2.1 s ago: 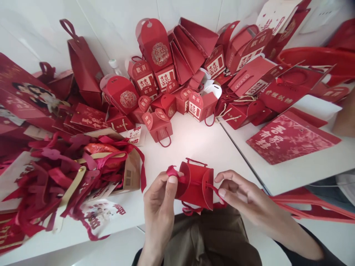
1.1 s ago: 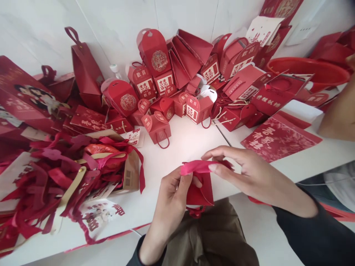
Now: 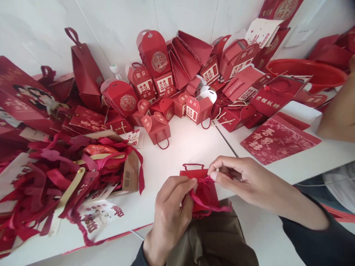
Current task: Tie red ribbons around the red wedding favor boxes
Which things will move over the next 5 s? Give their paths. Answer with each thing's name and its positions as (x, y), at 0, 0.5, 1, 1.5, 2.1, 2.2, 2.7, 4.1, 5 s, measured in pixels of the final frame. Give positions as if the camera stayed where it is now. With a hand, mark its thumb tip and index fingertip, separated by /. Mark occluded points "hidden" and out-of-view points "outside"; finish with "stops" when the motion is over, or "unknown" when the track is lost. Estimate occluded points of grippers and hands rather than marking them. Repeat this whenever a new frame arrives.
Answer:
small red favor box with cord handles: (201, 192) (199, 190) (198, 185) (198, 186) (199, 186) (199, 186) (199, 185) (203, 192) (204, 193)
red satin ribbon: (201, 192) (196, 187) (198, 180) (198, 182) (201, 182) (199, 182) (199, 180) (199, 171) (196, 173)
left hand: (188, 187)/(198, 182) (162, 180)/(178, 181) (169, 182)/(177, 183) (171, 173)/(179, 182) (187, 179)/(187, 167) (181, 184)/(187, 165) (183, 177)/(184, 183) (194, 169)/(204, 168) (198, 168)/(200, 184)
right hand: (209, 173)/(211, 181) (222, 178)/(230, 185) (224, 167)/(229, 177) (222, 176)/(220, 182) (222, 179)/(217, 181) (222, 179)/(218, 181) (219, 177)/(215, 180) (207, 173)/(203, 172) (204, 172)/(199, 170)

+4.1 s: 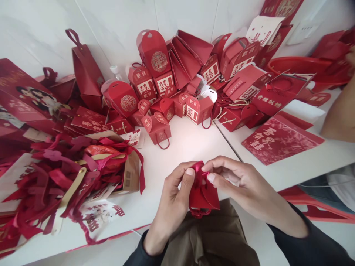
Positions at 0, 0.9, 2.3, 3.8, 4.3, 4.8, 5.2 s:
red satin ribbon: (199, 171) (196, 173) (196, 177) (201, 184) stops
left hand: (193, 169)/(204, 168) (198, 169)/(200, 185) (197, 171)/(207, 177) (192, 183)/(197, 180) (192, 185)/(195, 187) (192, 189)/(193, 184) (183, 193)/(189, 187)
right hand: (207, 174)/(203, 173) (204, 172)/(199, 171) (208, 179)/(201, 179) (203, 176)/(195, 176) (203, 180)/(201, 184) (208, 179)/(207, 183) (217, 174)/(218, 179)

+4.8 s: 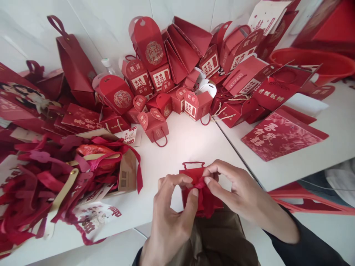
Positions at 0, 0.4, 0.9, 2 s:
red satin ribbon: (200, 184) (200, 185) (200, 188) (200, 192)
left hand: (190, 189)/(191, 184) (181, 193)/(186, 187) (192, 204)/(191, 188) (182, 194)/(187, 186)
right hand: (206, 179)/(206, 182) (216, 173)/(216, 178) (208, 172)/(198, 163) (211, 167)/(221, 178)

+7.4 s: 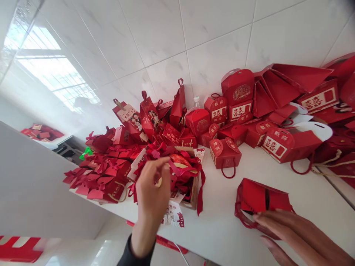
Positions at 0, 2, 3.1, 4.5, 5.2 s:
dark red strap handle with flower-shaped end: hidden (245, 239) (270, 263) (271, 251) (296, 260)
left hand: (167, 167)/(172, 161) (246, 215)/(244, 223) (272, 235)/(268, 241) (263, 228)/(257, 243) (259, 233)/(271, 247)

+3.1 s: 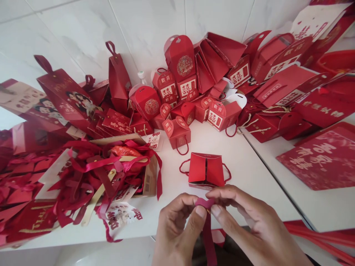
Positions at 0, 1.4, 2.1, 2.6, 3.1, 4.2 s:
dark red strap handle with flower-shaped end: (207, 229) (207, 218) (223, 219) (248, 236) (252, 239) (235, 234)
left hand: (207, 204)/(207, 208) (199, 203)/(199, 213) (196, 209)/(208, 214) (208, 212)/(208, 212) (209, 210)/(207, 215) (207, 214)/(208, 216)

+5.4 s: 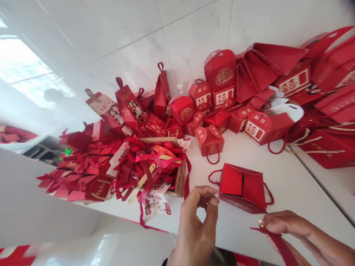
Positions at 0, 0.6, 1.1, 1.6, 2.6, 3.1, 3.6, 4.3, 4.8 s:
small red favor box with cord handles: (242, 188) (240, 184) (254, 142) (251, 138) stops
dark red strap handle with flower-shaped end: hidden hidden hidden hidden outside outside outside (340, 202) (330, 211)
flat red box with pink blossom print: outside outside outside outside (281, 225) (261, 214) (260, 215) (282, 224) (288, 229)
left hand: (213, 196)/(216, 195) (227, 190)/(223, 174) (251, 155)/(242, 141) outside (288, 197)/(274, 182) (285, 198)/(298, 197) (295, 210)/(302, 205) (290, 213)/(298, 212) (302, 219)/(302, 212)

